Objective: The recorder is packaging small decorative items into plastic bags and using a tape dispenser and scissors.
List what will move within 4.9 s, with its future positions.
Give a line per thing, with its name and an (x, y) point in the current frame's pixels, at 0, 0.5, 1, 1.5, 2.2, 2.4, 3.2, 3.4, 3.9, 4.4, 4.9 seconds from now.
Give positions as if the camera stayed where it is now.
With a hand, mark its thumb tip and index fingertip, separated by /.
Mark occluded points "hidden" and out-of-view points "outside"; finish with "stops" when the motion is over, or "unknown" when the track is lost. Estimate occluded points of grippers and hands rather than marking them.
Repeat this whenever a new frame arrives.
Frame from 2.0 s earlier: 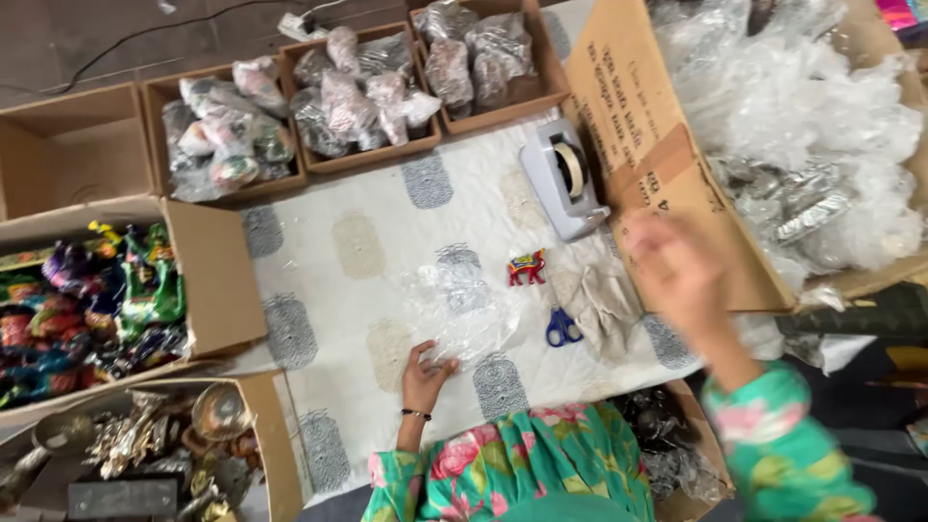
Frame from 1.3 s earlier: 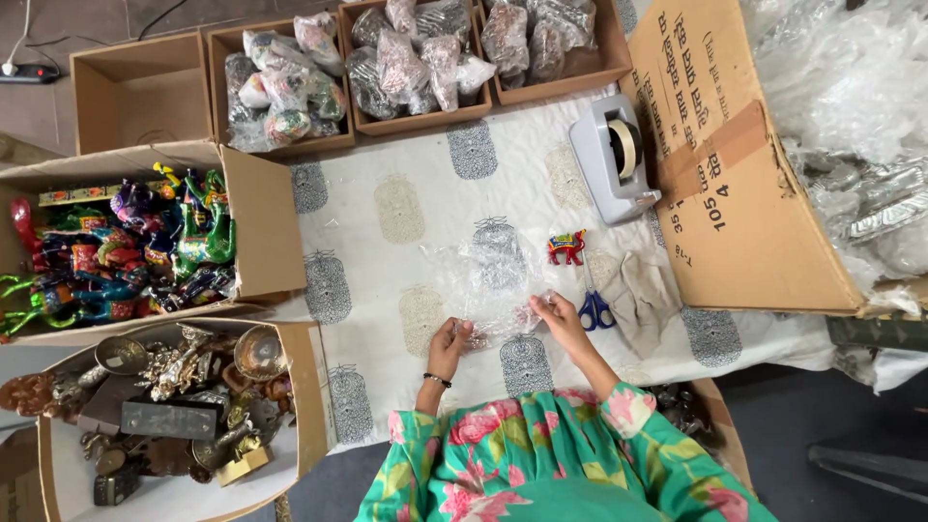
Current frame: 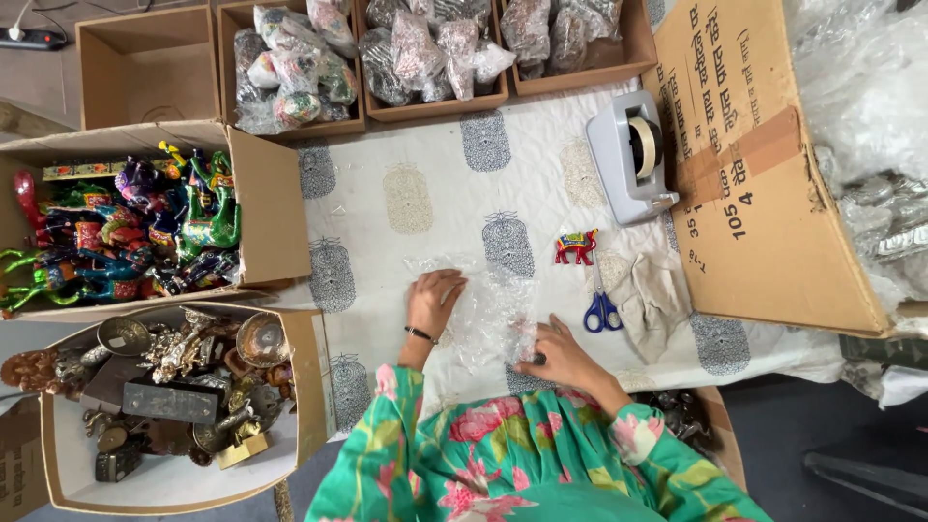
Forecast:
clear bubble wrap sheet: (487, 316) (494, 315) (497, 313) (482, 303) (493, 288) (492, 285) (497, 286) (499, 285) (498, 287) (500, 286) (494, 280)
left hand: (454, 284)/(458, 276) (468, 267)/(460, 256) (477, 287)/(470, 269) (440, 280)/(438, 272) (501, 294)/(494, 259) (505, 304)/(493, 253) (509, 316)/(490, 252) (509, 316)/(490, 250) (510, 317)/(492, 250) (496, 294)/(472, 249) (493, 345)/(481, 340)
right hand: (518, 372)/(520, 356) (534, 361)/(556, 355) (534, 354)/(543, 340) (532, 338)/(538, 332) (529, 307)/(553, 322) (536, 325)/(551, 320) (538, 310)/(558, 297) (549, 308)/(547, 301) (542, 304)/(532, 299) (556, 307)/(552, 299) (555, 299)/(551, 293)

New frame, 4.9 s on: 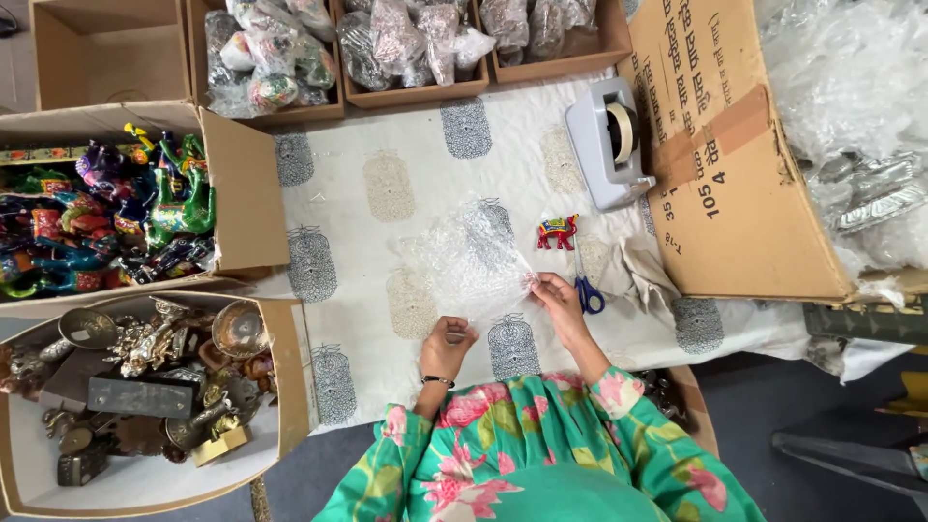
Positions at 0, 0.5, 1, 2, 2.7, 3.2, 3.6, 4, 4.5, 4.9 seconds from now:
red painted animal figurine: (555, 232) (555, 232) (555, 232) (555, 232) (555, 232) (554, 250) (502, 242) (503, 238) (504, 264) (510, 263)
clear bubble wrap sheet: (476, 267) (483, 280) (480, 273) (479, 275) (486, 278) (491, 268) (493, 272) (491, 270) (502, 268) (501, 271)
left hand: (475, 331)/(463, 326) (472, 352)/(459, 339) (504, 316)/(491, 275) (503, 328)/(493, 282) (517, 353)/(502, 287) (490, 323)/(485, 263) (515, 320)/(481, 261) (493, 339)/(453, 271) (501, 328)/(451, 276) (467, 309)/(447, 278)
right hand: (536, 285)/(532, 279) (543, 304)/(541, 297) (532, 328)/(538, 318) (487, 339)/(476, 309) (503, 268)/(497, 256) (551, 275)/(545, 234) (501, 261)/(517, 221) (496, 259)/(504, 222) (501, 278)/(521, 245) (527, 303)/(535, 285)

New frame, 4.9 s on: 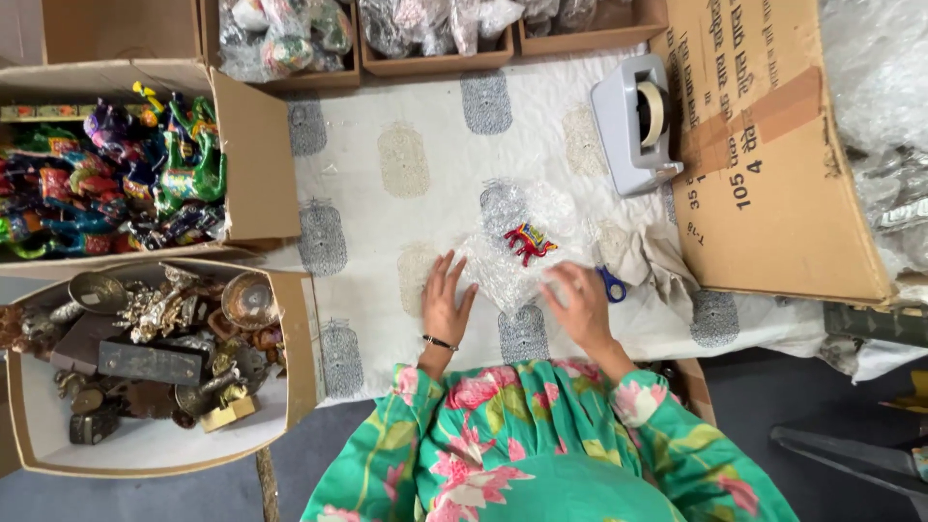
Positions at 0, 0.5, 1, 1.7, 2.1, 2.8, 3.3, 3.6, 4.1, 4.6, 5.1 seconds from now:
blue-handled scissors: (608, 278) (608, 278) (608, 278) (604, 286) (604, 297) (604, 317) (612, 323) (608, 319) (578, 343) (555, 360) (527, 344)
left hand: (480, 290)/(462, 257) (491, 284)/(472, 246) (494, 283)/(473, 244) (474, 279)/(462, 260) (514, 300)/(477, 250) (515, 321)/(473, 257) (486, 313)/(487, 304) (495, 312)/(493, 305) (507, 315)/(504, 316) stops
right hand: (545, 286)/(554, 267) (520, 328)/(508, 316) (525, 330)/(517, 323) (600, 304)/(612, 290) (556, 289)/(576, 252) (548, 260)/(572, 210) (611, 335)/(621, 313) (610, 340)/(629, 326) (586, 362)/(592, 355) (564, 379)/(565, 372) (529, 359)/(540, 361)

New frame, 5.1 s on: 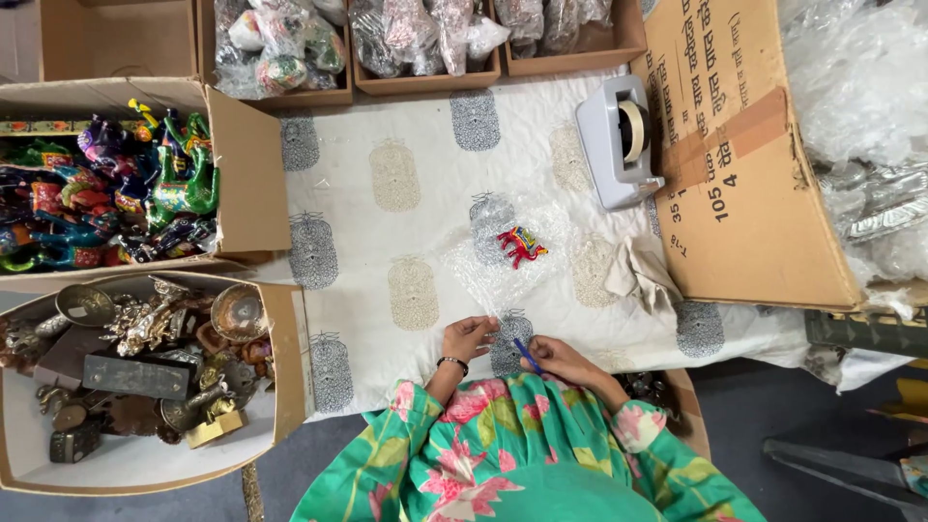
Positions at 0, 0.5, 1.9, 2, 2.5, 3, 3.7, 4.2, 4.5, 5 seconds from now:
blue-handled scissors: (519, 347) (519, 345) (507, 331) (505, 329) (500, 322) (496, 318) (492, 310) (487, 307) (480, 304) (474, 299)
left hand: (493, 319)/(494, 322) (493, 320)/(494, 325) (495, 327)/(497, 330) (492, 325)/(496, 329) (493, 326)/(495, 327) (492, 327)/(493, 330) (500, 339)/(506, 339) (500, 341)/(502, 345) stops
right hand: (521, 362)/(533, 364) (523, 363)/(539, 363) (509, 346)/(528, 351) (508, 343)/(527, 349) (502, 338)/(521, 342) (499, 333)/(517, 338) (496, 324)/(509, 332) (491, 324)/(504, 336) (484, 320)/(506, 330) (480, 314)/(502, 330)

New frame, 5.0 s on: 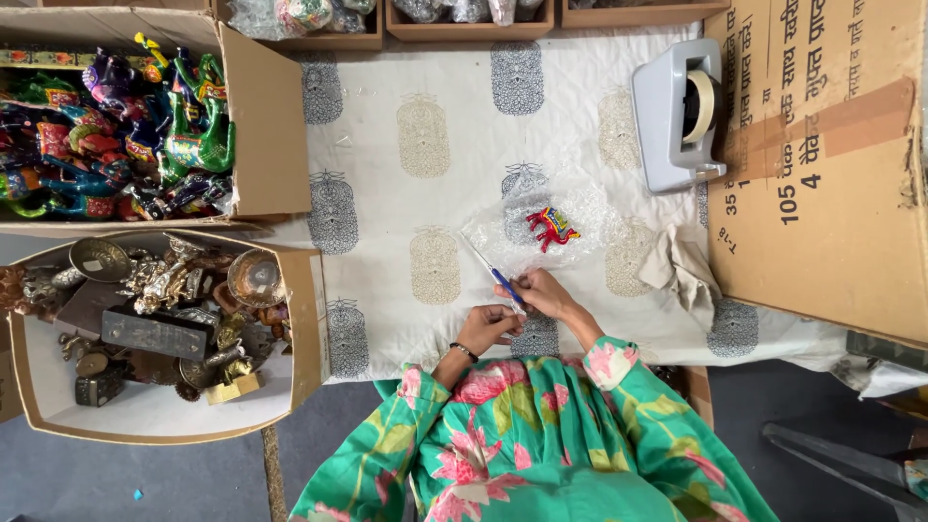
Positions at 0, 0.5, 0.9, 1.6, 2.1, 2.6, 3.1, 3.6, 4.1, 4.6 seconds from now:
blue-handled scissors: (494, 273) (492, 269) (493, 264) (571, 300) (592, 307) (621, 320) stops
thin clear plastic strip: hidden (504, 294) (519, 308) (443, 304) (486, 314) (539, 327) (541, 318) outside hidden hidden
left hand: (519, 318)/(521, 323) (525, 324)/(524, 329) (529, 330)/(524, 335) (442, 312)/(446, 322) (483, 297)/(489, 312) (516, 311)/(516, 316) (532, 322)/(529, 316) (473, 274)/(486, 281) (477, 280)/(491, 287) (484, 281)/(484, 271)
right hand: (499, 289)/(520, 306) (493, 288)/(520, 299) (496, 279)/(513, 294) (578, 320)/(590, 306) (587, 310)/(607, 283) (564, 357)/(558, 350) (554, 321)/(550, 310) outside outside (640, 265)/(645, 243)

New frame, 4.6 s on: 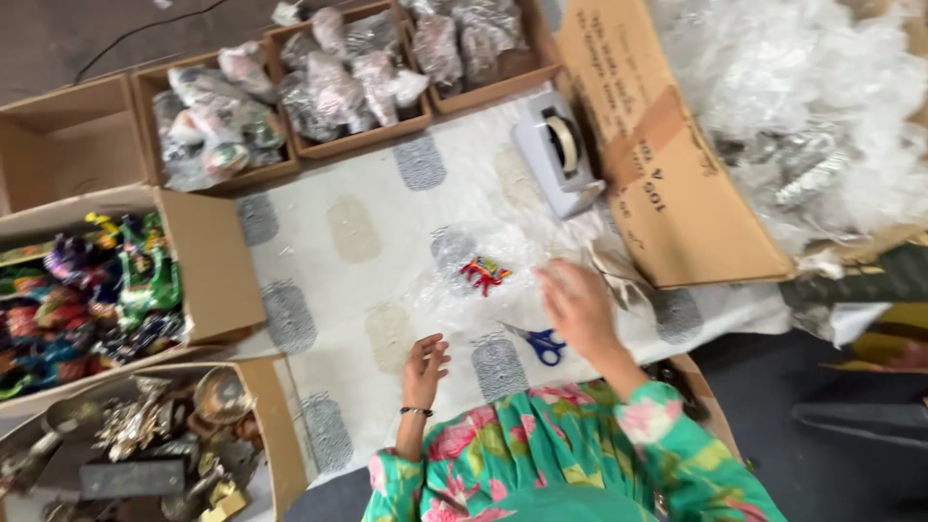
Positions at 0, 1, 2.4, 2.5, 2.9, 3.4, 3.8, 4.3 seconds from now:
red painted animal figurine: (484, 273) (524, 273) (477, 281) (476, 282) (475, 272) stops
clear bubble wrap piece: hidden hidden (327, 312) (329, 317) (458, 318) outside (886, 98) (839, 112)
left hand: (440, 347)/(440, 338) (445, 310)/(454, 307) (303, 360)/(313, 347) (304, 369)/(315, 353) (446, 344)/(455, 347) (395, 337)/(397, 328) (415, 331)/(417, 324) (432, 337)/(433, 329)
right hand: (544, 291)/(537, 271) (521, 287)/(541, 264) (478, 297)/(487, 268) (478, 300)/(487, 267) (464, 362)/(457, 322) (891, 179)/outside (862, 147)/(870, 147) (820, 147)/(821, 142)

